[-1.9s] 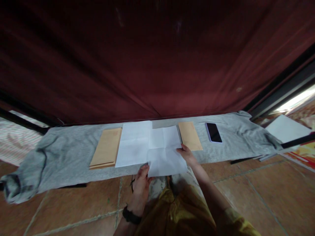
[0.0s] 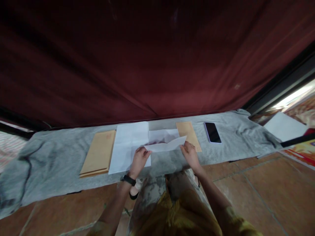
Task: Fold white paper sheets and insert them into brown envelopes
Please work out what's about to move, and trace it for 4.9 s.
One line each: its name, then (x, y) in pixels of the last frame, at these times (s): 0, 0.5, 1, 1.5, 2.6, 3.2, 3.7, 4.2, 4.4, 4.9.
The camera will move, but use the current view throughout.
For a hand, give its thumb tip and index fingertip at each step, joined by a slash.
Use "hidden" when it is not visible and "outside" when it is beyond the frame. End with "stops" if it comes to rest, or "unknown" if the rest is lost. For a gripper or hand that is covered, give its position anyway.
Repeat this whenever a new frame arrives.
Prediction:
brown envelope: (188, 136) (188, 136) (187, 136) (189, 136) (196, 137) stops
left hand: (150, 152)/(150, 151) (149, 149)/(147, 140) (150, 149)/(150, 143) (150, 149)/(153, 145) (152, 149)/(155, 146) (151, 150)/(154, 146) (153, 150)/(156, 147) (158, 151)/(162, 143) (165, 152)/(167, 142) (169, 155)/(170, 148)
right hand: (181, 146)/(181, 147) (180, 144)/(180, 138) (189, 142)/(191, 137) (199, 139)/(199, 137) (181, 145)/(180, 146) (179, 143)/(179, 146) (184, 143)/(183, 144) (177, 142)/(176, 138) (167, 143)/(164, 138) (167, 145)/(164, 141)

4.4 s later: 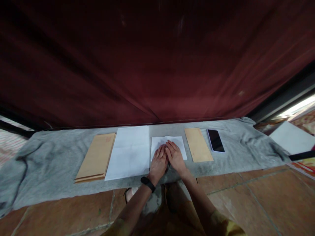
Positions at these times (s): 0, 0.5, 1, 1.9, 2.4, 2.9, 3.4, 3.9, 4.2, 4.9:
left hand: (165, 159)/(168, 149) (169, 163)/(171, 155) (170, 165)/(172, 158) (169, 168)/(171, 161) (172, 152)/(172, 145) (163, 151)/(160, 142) (164, 159)/(163, 150) (163, 161)/(158, 150) (163, 162)/(158, 151) (172, 164)/(172, 155)
right hand: (168, 150)/(165, 144) (168, 152)/(165, 147) (168, 147)/(165, 141) (172, 164)/(167, 157) (171, 164)/(167, 157) (173, 162)/(171, 154) (166, 152)/(165, 145) (175, 152)/(177, 144) (177, 153)/(179, 145) (168, 147)/(167, 140)

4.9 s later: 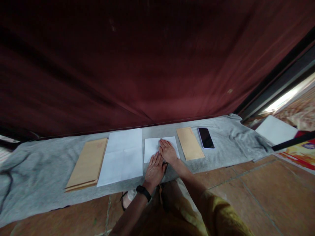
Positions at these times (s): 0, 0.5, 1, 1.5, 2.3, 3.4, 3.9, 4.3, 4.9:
white paper sheet: (161, 149) (161, 148) (160, 148) (155, 140) (162, 148) stops
left hand: (164, 165)/(164, 155) (164, 165)/(164, 155) (165, 164)/(163, 154) (152, 147)/(156, 149) (148, 159)/(145, 155) (148, 160)/(145, 152) (165, 156)/(164, 148) (162, 157)/(159, 148) (161, 158)/(158, 149)
right hand: (160, 148)/(159, 142) (174, 153)/(177, 146) (173, 151)/(171, 149) (171, 150)/(169, 145) (175, 151)/(174, 150) (162, 156)/(160, 149) (165, 157)/(162, 148) (171, 154)/(170, 147) (162, 148)/(161, 142)

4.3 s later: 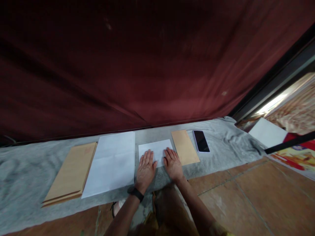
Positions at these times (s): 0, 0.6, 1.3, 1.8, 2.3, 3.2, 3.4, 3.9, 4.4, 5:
white paper sheet: (157, 154) (157, 152) (155, 154) (157, 154) (157, 155) (164, 150) (165, 151) (161, 155) (154, 157) (154, 156)
left hand: (156, 163)/(153, 153) (154, 163)/(152, 153) (147, 174)/(144, 165) (140, 170)/(139, 162) (145, 167)/(143, 172) (153, 149)/(152, 143) (156, 148)/(156, 144) (154, 151)/(152, 150) (148, 163)/(145, 164) (145, 164)/(142, 158)
right hand: (165, 159)/(164, 151) (156, 152)/(155, 145) (163, 154)/(163, 146) (157, 164)/(155, 156) (159, 166)/(156, 160) (168, 163)/(168, 167) (170, 163)/(170, 166) (170, 164)/(169, 167) (167, 160)/(166, 157) (168, 158)/(166, 154)

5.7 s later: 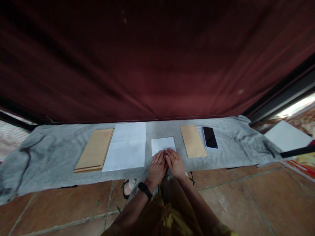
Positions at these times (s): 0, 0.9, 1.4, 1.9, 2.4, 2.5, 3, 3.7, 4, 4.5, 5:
left hand: (166, 163)/(167, 154) (164, 163)/(163, 154) (168, 163)/(168, 154) (168, 163)/(169, 154) (161, 156)/(157, 147) (160, 155)/(155, 146) (164, 147)/(159, 139) (166, 162)/(168, 154) (166, 163)/(168, 154) (163, 152)/(163, 147) (157, 152)/(157, 151)
right hand: (168, 156)/(165, 150) (173, 161)/(172, 152) (172, 150)/(170, 143) (170, 149)/(168, 143) (170, 153)/(169, 146) (170, 153)/(169, 146) (170, 153)/(169, 146) (171, 153)/(170, 146) (174, 150)/(174, 144) (171, 145)/(169, 144) (174, 156)/(172, 149)

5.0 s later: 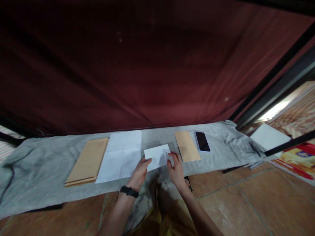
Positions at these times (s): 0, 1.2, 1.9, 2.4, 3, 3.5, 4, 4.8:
brown envelope with red stamp box: (88, 160) (88, 160) (88, 160) (88, 160) (88, 160) (89, 159) (69, 157) (126, 161)
left hand: (153, 158)/(153, 157) (165, 176)/(163, 165) (165, 177)/(162, 169) (164, 180)/(160, 167) (108, 163)/(95, 159) (91, 169)/(70, 168) (61, 169)/(57, 171) (141, 169)/(136, 171)
right hand: (170, 161)/(168, 155) (174, 160)/(173, 155) (153, 159)/(149, 156) (163, 161)/(159, 155) (165, 162)/(162, 155) (165, 162)/(163, 155) (165, 163)/(163, 155) (161, 159)/(158, 156)

